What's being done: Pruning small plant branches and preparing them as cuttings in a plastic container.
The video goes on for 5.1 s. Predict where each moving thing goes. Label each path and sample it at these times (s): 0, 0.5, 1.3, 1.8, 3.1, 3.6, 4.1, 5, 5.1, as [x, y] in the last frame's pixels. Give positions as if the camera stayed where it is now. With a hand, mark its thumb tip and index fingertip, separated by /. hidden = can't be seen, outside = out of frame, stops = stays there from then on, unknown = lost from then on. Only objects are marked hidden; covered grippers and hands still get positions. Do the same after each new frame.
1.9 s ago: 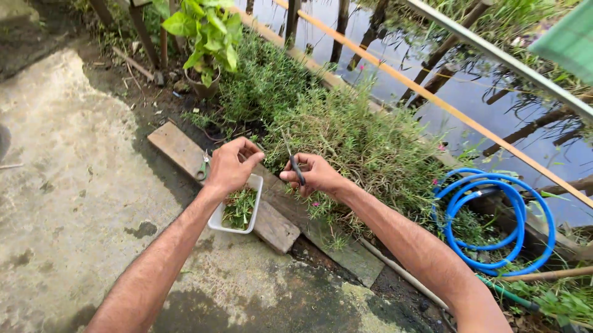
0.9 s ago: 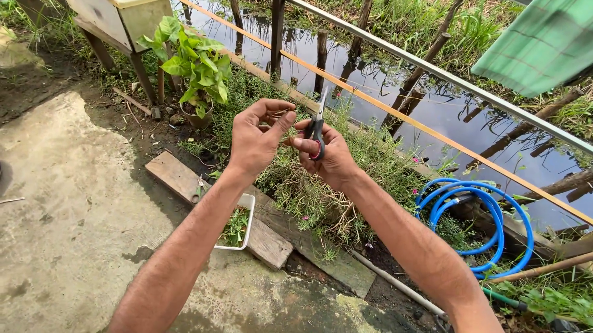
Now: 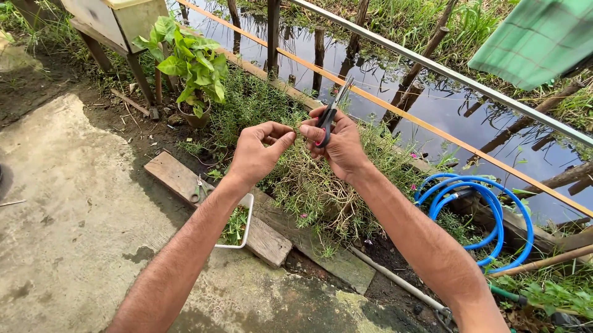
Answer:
black and pink scissors: [329, 117] [324, 120] [319, 121] [306, 139] [299, 138] [302, 139] [309, 142] [254, 208] [249, 210]
small green plant sprig: [297, 130] [293, 134] [286, 134] [278, 145] [271, 152] [274, 151] [282, 162] [234, 190] [232, 198]
left hand: [293, 136]/[293, 133] [290, 136]/[291, 138] [282, 136]/[281, 135] [261, 141]/[259, 138] [258, 158]/[263, 151] [267, 155]/[265, 150] [275, 161]/[278, 161] [230, 193]/[224, 190] [229, 199]/[223, 197]
right hand: [306, 128]/[312, 117] [301, 132]/[307, 121] [296, 130]/[303, 121] [289, 146]/[289, 141] [278, 152]/[284, 141] [281, 150]/[288, 141] [288, 162]/[293, 146] [242, 214]/[256, 216] [238, 216]/[251, 219]

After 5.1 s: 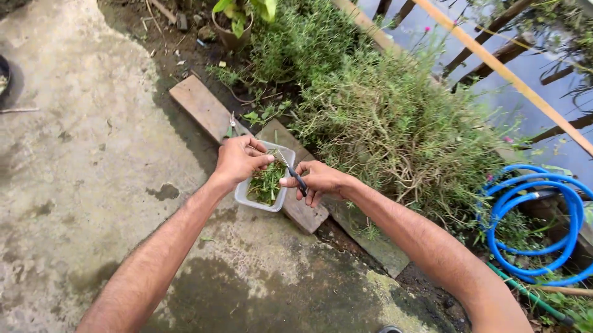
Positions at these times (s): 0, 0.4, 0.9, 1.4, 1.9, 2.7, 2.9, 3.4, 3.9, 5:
black and pink scissors: [295, 175] [288, 181] [298, 180] [289, 182] [297, 180] [353, 167] [376, 168] [391, 147] [436, 147] [475, 139]
small green plant sprig: [274, 154] [272, 168] [275, 166] [273, 172] hidden hidden hidden hidden hidden hidden
left hand: [271, 156]/[263, 152] [268, 169]/[263, 165] [270, 165]/[268, 163] [272, 171]/[262, 162] [273, 177]/[271, 173] [333, 143]/[336, 142] [368, 154]/[370, 152] [395, 119]/[394, 113] [376, 65]/[375, 93] [460, 141]/[449, 138]
right hand: [283, 182]/[294, 184] [277, 186]/[290, 187] [288, 181]/[297, 190] [279, 187]/[292, 191] [285, 185]/[299, 189] [366, 211]/[331, 173] [397, 201]/[364, 180] [412, 150]/[395, 138] [463, 146]/[440, 140] [514, 134]/[491, 141]

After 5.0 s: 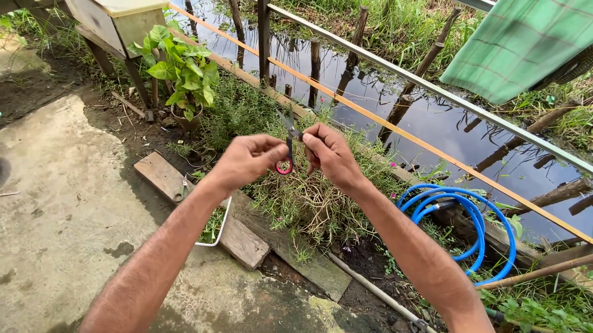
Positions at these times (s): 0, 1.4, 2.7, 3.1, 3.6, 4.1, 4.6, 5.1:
black and pink scissors: [291, 142] [193, 122] [278, 71] [290, 79] [277, 100] [275, 110] [274, 115] [274, 122]
left hand: [280, 144]/[282, 146] [185, 128]/[192, 115] [238, 78]/[230, 73] [247, 72]/[240, 66] [249, 89]/[246, 86] [258, 110]/[263, 103] [262, 109]/[261, 109] [262, 114]/[261, 114]
right hand: [307, 135]/[302, 143] [196, 134]/[189, 110] [274, 76]/[273, 75] [287, 86]/[289, 85] [280, 108]/[281, 99] [278, 116]/[279, 109] [276, 120]/[278, 114] [278, 126]/[277, 122]

